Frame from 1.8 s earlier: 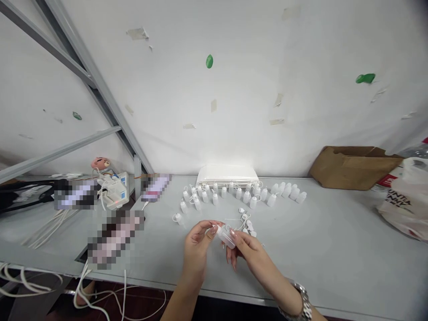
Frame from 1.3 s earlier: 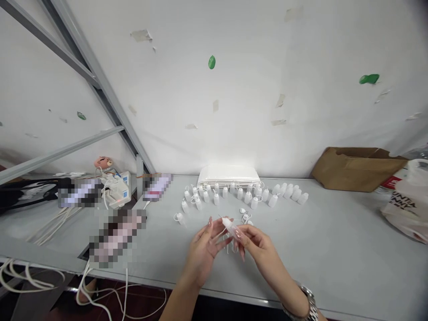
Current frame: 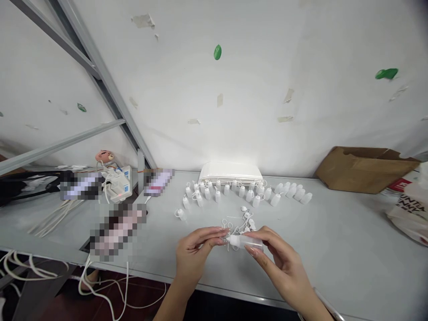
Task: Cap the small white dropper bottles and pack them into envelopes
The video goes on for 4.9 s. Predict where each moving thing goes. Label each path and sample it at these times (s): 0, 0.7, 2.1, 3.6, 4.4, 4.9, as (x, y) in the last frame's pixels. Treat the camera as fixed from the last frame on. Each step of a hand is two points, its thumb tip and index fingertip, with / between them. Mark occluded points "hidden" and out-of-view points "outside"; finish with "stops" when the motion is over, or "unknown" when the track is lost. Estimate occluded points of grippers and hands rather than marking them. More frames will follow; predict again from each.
small white dropper bottle: (246, 242) (247, 242) (197, 210) stops
small white dropper bottle: (306, 198) (306, 198) (306, 198) (289, 218) (246, 235) (242, 236)
thin white tether strap with ring: hidden hidden hidden (229, 226) (223, 221) (221, 220)
left hand: (221, 235)/(220, 231) (223, 239)/(229, 236) (210, 219)/(204, 206) (227, 229)/(229, 232) (225, 221)/(223, 225) (221, 218)/(219, 222)
right hand: (251, 248)/(243, 239) (249, 243)/(242, 240) (254, 225)/(247, 224) (281, 219)/(282, 220) (243, 240)/(241, 237) (239, 240)/(236, 236)

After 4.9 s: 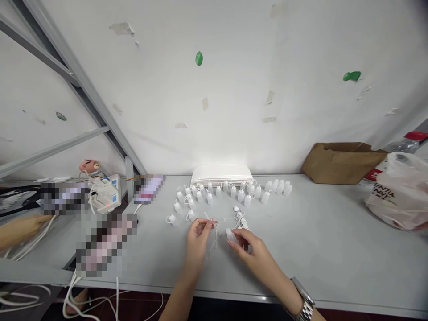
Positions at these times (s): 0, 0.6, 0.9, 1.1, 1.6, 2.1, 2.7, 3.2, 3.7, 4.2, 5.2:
small white dropper bottle: (231, 236) (226, 235) (226, 237) (228, 237) (225, 238) (226, 237) (237, 232) (233, 235) (225, 236) (227, 239) (222, 233)
thin white tether strap with ring: (213, 222) (213, 220) (214, 221) (211, 220) (214, 219) (211, 224) (206, 222) (209, 223) (215, 227) (216, 230) (207, 219)
left hand: (213, 220)/(211, 224) (218, 222)/(215, 226) (221, 226)/(218, 221) (218, 224)/(217, 223) (219, 224)/(220, 223) (218, 227)/(219, 224) (210, 223)/(213, 225) (211, 223)/(214, 226) (219, 227)/(222, 229) (218, 235)/(224, 237) (213, 225)/(215, 224)
right hand: (230, 241)/(228, 237) (226, 242)/(223, 238) (226, 242)/(225, 239) (228, 242)/(226, 239) (225, 244)/(223, 240) (226, 241)/(225, 239) (236, 233)/(235, 232) (232, 239)/(230, 235) (224, 242)/(222, 240) (225, 242)/(224, 240) (230, 237)/(220, 225)

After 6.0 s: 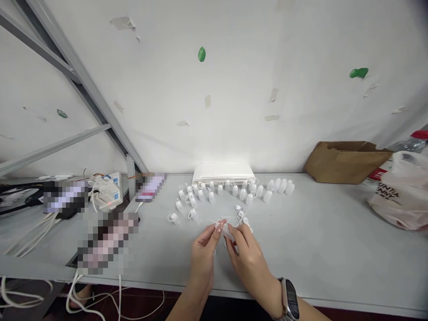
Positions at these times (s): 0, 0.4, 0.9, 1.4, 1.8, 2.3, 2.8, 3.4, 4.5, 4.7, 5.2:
small white dropper bottle: (226, 230) (223, 232) (221, 237) (222, 236) (223, 238) (222, 236) (225, 234) (226, 238) (223, 236) (224, 240) (224, 235)
thin white tether strap with ring: (210, 224) (208, 223) (207, 228) (205, 225) (203, 227) (204, 224) (204, 224) (205, 234) (219, 216) (217, 215) (205, 225)
left hand: (221, 226)/(223, 221) (213, 223)/(219, 221) (215, 225)/(221, 226) (217, 225)/(220, 224) (218, 226)/(224, 233) (216, 227)/(225, 229) (216, 226)/(219, 221) (216, 227)/(222, 228) (212, 222)/(219, 219) (215, 223)/(225, 224) (220, 230)/(221, 221)
right hand: (230, 236)/(223, 229) (227, 236)/(220, 227) (215, 240)/(219, 244) (224, 243)/(217, 235) (223, 234)/(229, 249) (223, 237)/(227, 248) (223, 239)/(223, 234) (225, 243)/(223, 242) (227, 230)/(218, 250) (226, 232)/(219, 251) (224, 235)/(222, 248)

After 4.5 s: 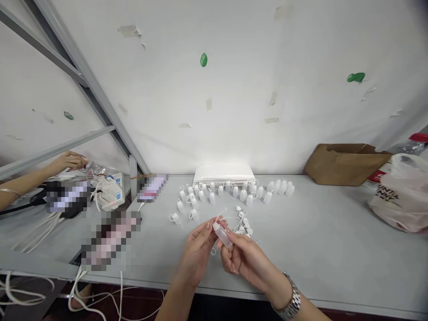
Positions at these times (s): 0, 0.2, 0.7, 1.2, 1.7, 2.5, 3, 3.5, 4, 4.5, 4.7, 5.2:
thin white tether strap with ring: (219, 216) (218, 214) (206, 224) (204, 227) (202, 230) (202, 245) (203, 243) (201, 239) (201, 242) (210, 243) (214, 245) (224, 216)
left hand: (212, 222)/(220, 218) (216, 222)/(226, 224) (220, 229)/(222, 221) (220, 229)/(225, 234) (221, 229)/(227, 233) (217, 230)/(224, 231) (219, 236)/(225, 237) (212, 225)/(220, 230) (216, 225)/(221, 223) (211, 224)/(219, 223) (214, 225)/(223, 227) (213, 223)/(226, 228)
right hand: (227, 230)/(218, 248) (226, 231)/(220, 250) (224, 234)/(222, 247) (226, 231)/(224, 251) (220, 241)/(223, 249) (223, 241)/(220, 242) (223, 239)/(222, 258) (218, 243)/(218, 247) (223, 237)/(217, 240) (220, 242)/(218, 239) (219, 246)/(217, 245) (229, 231)/(221, 254)

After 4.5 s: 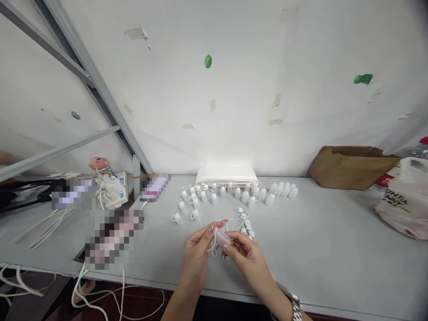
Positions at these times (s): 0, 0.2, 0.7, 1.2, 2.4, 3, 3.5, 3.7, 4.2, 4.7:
small white dropper bottle: (223, 239) (223, 241) (224, 238) (226, 242) (267, 225) (249, 222) (239, 234) (239, 237) (232, 236) (231, 235)
thin white tether strap with ring: (212, 244) (215, 247) (226, 217) (230, 219) (272, 207) (255, 210) (236, 222) (235, 227) (231, 223) (235, 218)
white nozzle cap: hidden hidden hidden hidden (240, 237) (228, 229) (227, 230) (225, 231) (223, 228) (221, 229)
left hand: (213, 225)/(221, 225) (216, 226)/(225, 228) (215, 225)/(228, 229) (221, 227)/(229, 231) (239, 237)/(244, 236) (231, 230)/(232, 226) (229, 232)/(230, 224) (228, 230)/(227, 227) (223, 226)/(225, 225) (222, 226)/(224, 224)
right hand: (222, 244)/(220, 240) (221, 248)/(218, 247) (231, 233)/(223, 256) (224, 242)/(225, 246) (271, 223)/(266, 231) (254, 226)/(252, 232) (242, 240)/(241, 234) (240, 243)/(239, 237) (238, 230)/(235, 249) (235, 236)/(233, 245)

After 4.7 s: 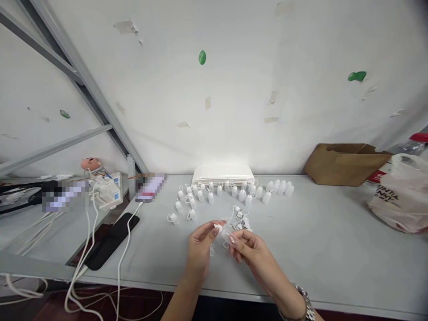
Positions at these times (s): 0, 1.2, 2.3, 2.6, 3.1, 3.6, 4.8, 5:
small white dropper bottle: (228, 235) (227, 233) (227, 244) (237, 233) (232, 235) (226, 237) stops
thin white tether strap with ring: (231, 217) (228, 216) (223, 226) (223, 221) (217, 222) stops
white nozzle cap: (218, 228) (218, 228) (221, 233) (230, 221) (226, 226) (221, 231) stops
left hand: (218, 226)/(220, 224) (219, 227)/(221, 225) (219, 229)/(222, 232) (209, 219)/(219, 221) (209, 223)/(213, 219) (211, 223)/(213, 223) (213, 221)/(215, 222) (213, 220)/(215, 220)
right hand: (231, 235)/(230, 244) (233, 229)/(230, 247) (231, 240)/(226, 256) (241, 231)/(235, 249) (236, 232)/(234, 251) (231, 237)/(233, 255) (227, 238)/(233, 255) (227, 238)/(229, 253)

